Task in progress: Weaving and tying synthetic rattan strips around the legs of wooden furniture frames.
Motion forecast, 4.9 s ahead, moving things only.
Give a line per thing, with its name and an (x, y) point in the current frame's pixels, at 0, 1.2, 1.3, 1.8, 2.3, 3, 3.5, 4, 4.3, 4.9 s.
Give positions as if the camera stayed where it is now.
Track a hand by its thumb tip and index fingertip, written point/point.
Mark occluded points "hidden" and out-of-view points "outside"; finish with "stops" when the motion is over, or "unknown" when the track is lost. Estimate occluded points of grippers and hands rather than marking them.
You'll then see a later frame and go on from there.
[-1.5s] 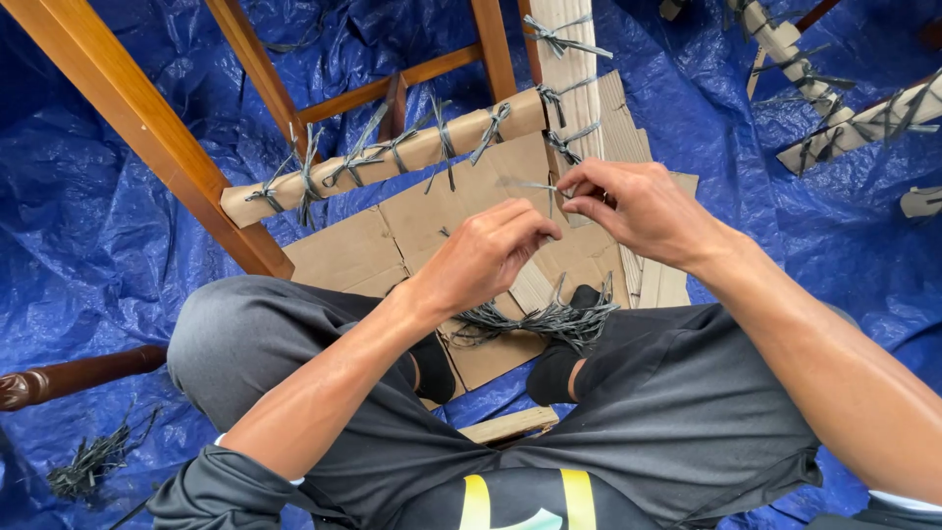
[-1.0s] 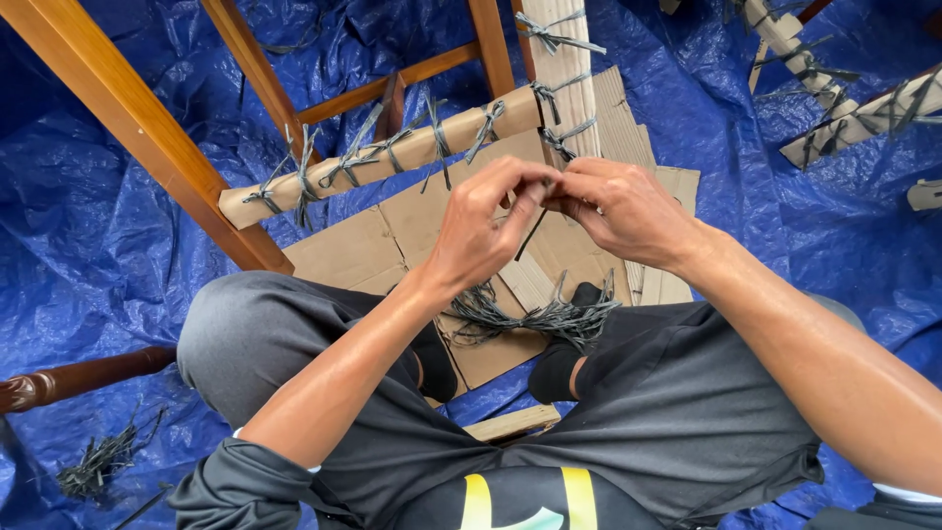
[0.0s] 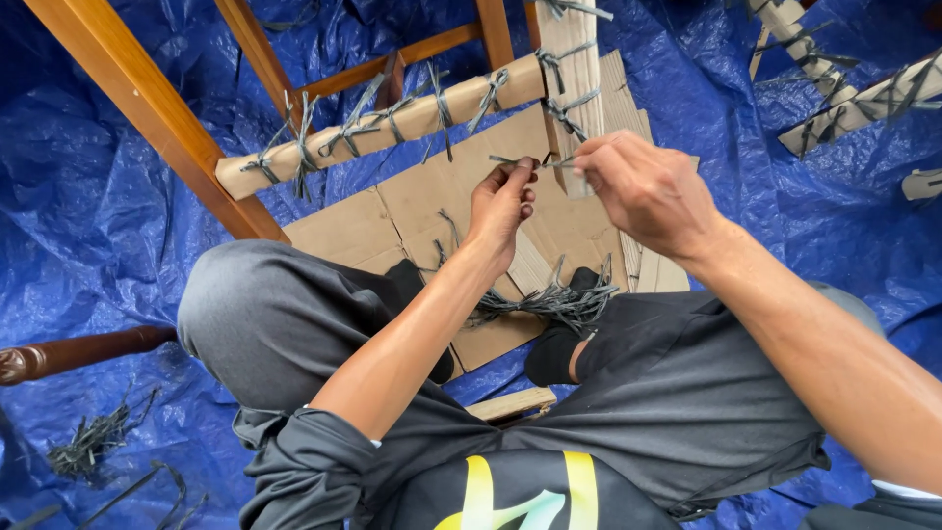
bundle of grey rattan strips: (533, 303) (533, 303) (533, 303) (533, 303) (533, 303) (533, 303) (533, 303) (533, 303) (538, 301) (518, 249)
grey rattan strip: (548, 163) (559, 167) (550, 159) (547, 155) (561, 146) (568, 163) (568, 161) (569, 170) stops
left hand: (536, 161)/(540, 168) (553, 163)/(560, 159) (545, 160)/(554, 154) (532, 156)/(544, 154) (546, 149)/(559, 125) (558, 163)/(568, 145) (550, 158)/(558, 155) (512, 211)/(508, 212) (529, 328)/(526, 324) (505, 261)/(512, 265)
right hand: (585, 162)/(591, 171) (571, 169)/(570, 168) (568, 167)/(568, 169) (560, 156)/(560, 162) (569, 160)/(570, 166) (578, 152)/(585, 158) (594, 161)/(604, 162) (666, 97)/(673, 95) (665, 97)/(677, 115) (612, 140)/(616, 142)

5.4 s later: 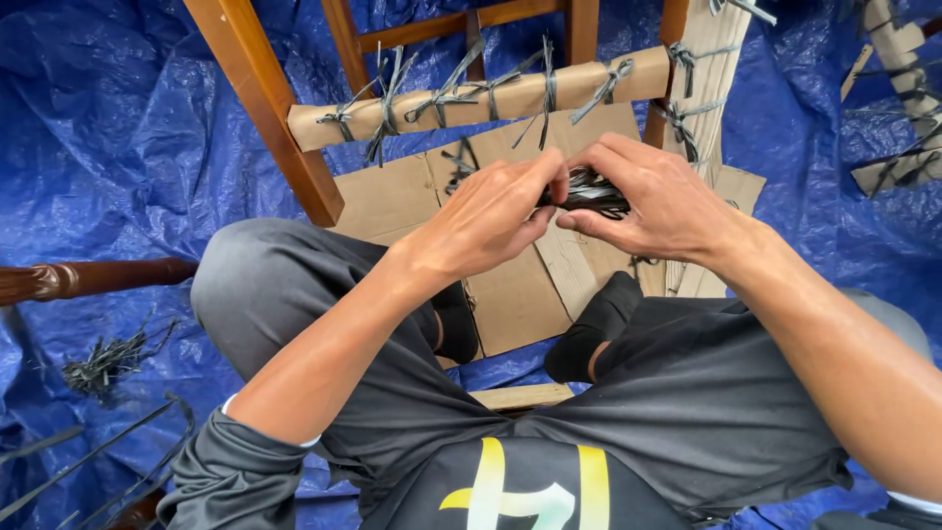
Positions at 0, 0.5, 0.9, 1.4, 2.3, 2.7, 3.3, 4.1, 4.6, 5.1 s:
bundle of grey rattan strips: (580, 191) (575, 181) (589, 178) (615, 148) (585, 175) (586, 281) stops
grey rattan strip: hidden hidden hidden hidden (509, 48) outside outside outside outside outside
left hand: (540, 212)/(557, 194) (508, 206)/(523, 175) (546, 199)/(567, 159) (545, 127)/(555, 109) (490, 72)/(492, 64) (478, 23)/(481, 9) outside outside outside outside
right hand: (574, 212)/(577, 174) (589, 202)/(590, 174) (581, 208)/(580, 181) (614, 176)/(613, 174) (600, 189)/(610, 190) (583, 171)/(580, 123) (678, 61)/(649, 70) outside outside outside

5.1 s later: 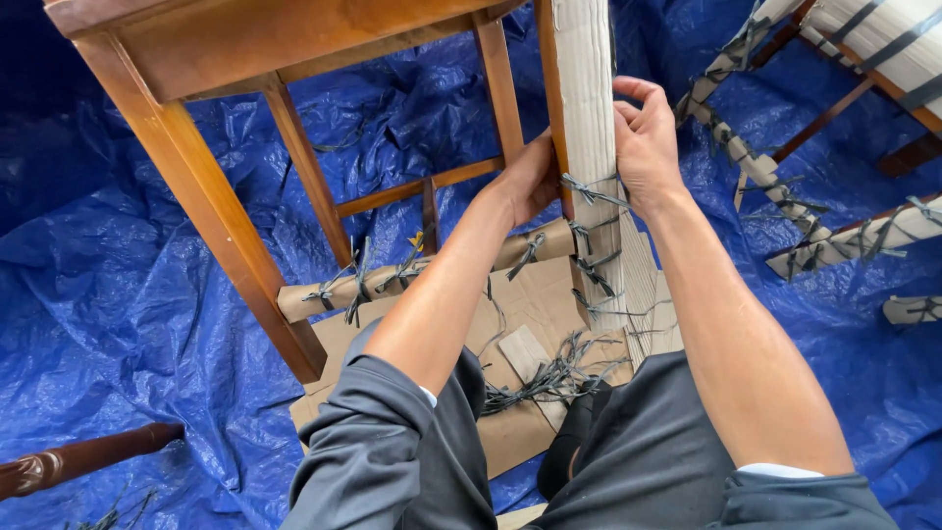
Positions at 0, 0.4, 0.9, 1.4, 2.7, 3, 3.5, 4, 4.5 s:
grey rattan strip: (645, 89) (642, 70) (637, 80) (632, 95) (543, 123) (544, 121) (544, 136) stops
left hand: (560, 117)/(588, 146) (578, 158)/(589, 132) (570, 136)/(589, 152) (540, 128)/(546, 135) (536, 118)/(540, 114) (543, 136)/(541, 129) (524, 127)/(538, 124) (545, 136)/(541, 138) (542, 127)/(550, 134)
right hand: (597, 106)/(612, 88) (605, 104)/(606, 104) (604, 107)/(604, 114) (622, 104)/(617, 110) (551, 124)/(546, 123) (552, 118)/(550, 124) (552, 118)/(552, 128) (566, 132)/(560, 129) (560, 130)/(564, 137)

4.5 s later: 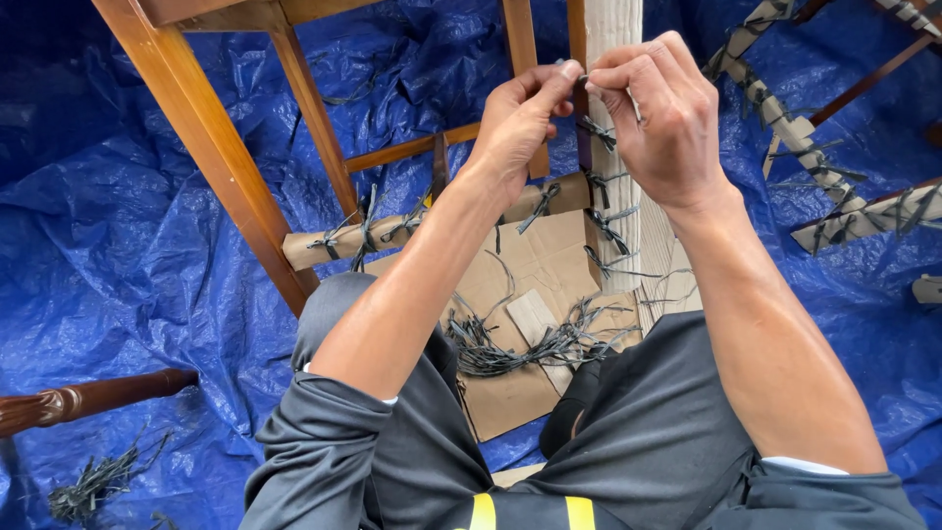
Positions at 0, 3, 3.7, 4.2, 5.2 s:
bundle of grey rattan strips: (531, 353) (563, 307) (460, 379) (418, 313) (478, 341)
grey rattan strip: (583, 78) hidden hidden (568, 43) (568, 43)
grey rattan strip: hidden hidden (479, 298) (265, 217) (697, 106)
left hand: (575, 73)/(582, 84) (552, 291)/(556, 281) (465, 292)/(485, 258) (203, 204)/(198, 154) (509, 21)/(526, 4)

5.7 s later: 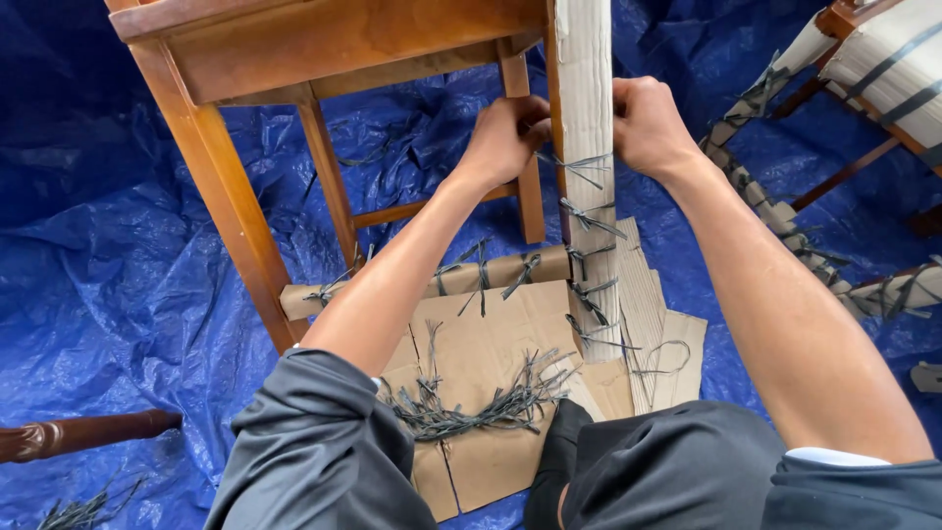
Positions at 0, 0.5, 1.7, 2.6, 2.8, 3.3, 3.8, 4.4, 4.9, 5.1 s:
grey rattan strip: (548, 132) (533, 99) (555, 120) (539, 121) (530, 141) (542, 104) (553, 97) (530, 82) (539, 89) (537, 104)
left hand: (545, 128)/(553, 113) (510, 107)/(507, 121) (514, 109)/(507, 119) (506, 99)/(533, 82) (532, 116)/(527, 108) (531, 101)/(545, 106) (507, 104)/(518, 119) (533, 94)/(526, 93) (527, 102)/(513, 112) (518, 94)/(522, 98)
right hand: (588, 120)/(584, 103) (651, 82)/(636, 69) (567, 102)/(548, 83) (541, 109)/(531, 103) (544, 110)/(535, 101) (550, 103)/(550, 104) (580, 86)/(580, 97) (530, 96)/(533, 98) (539, 89)/(544, 99) (548, 92)/(545, 99)

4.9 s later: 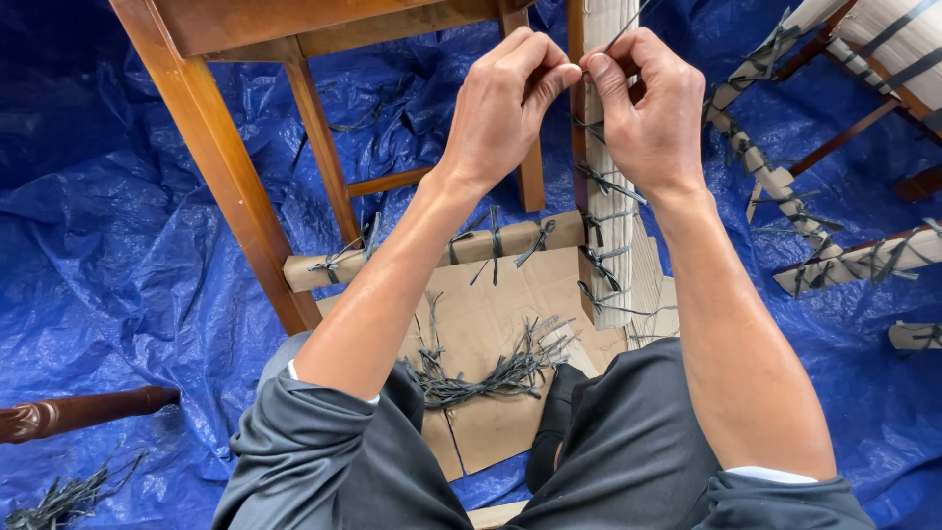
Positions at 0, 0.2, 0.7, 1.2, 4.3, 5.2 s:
bundle of grey rattan strips: (483, 386) (483, 386) (483, 386) (483, 386) (514, 363) (510, 339)
grey rattan strip: (592, 56) (587, 73) (602, 64) (609, 73) hidden hidden
left hand: (578, 70)/(561, 81) (569, 60)/(572, 65) (588, 72)/(587, 70) (588, 58)/(582, 80) (503, 334)/(504, 330) (494, 231)/(488, 228)

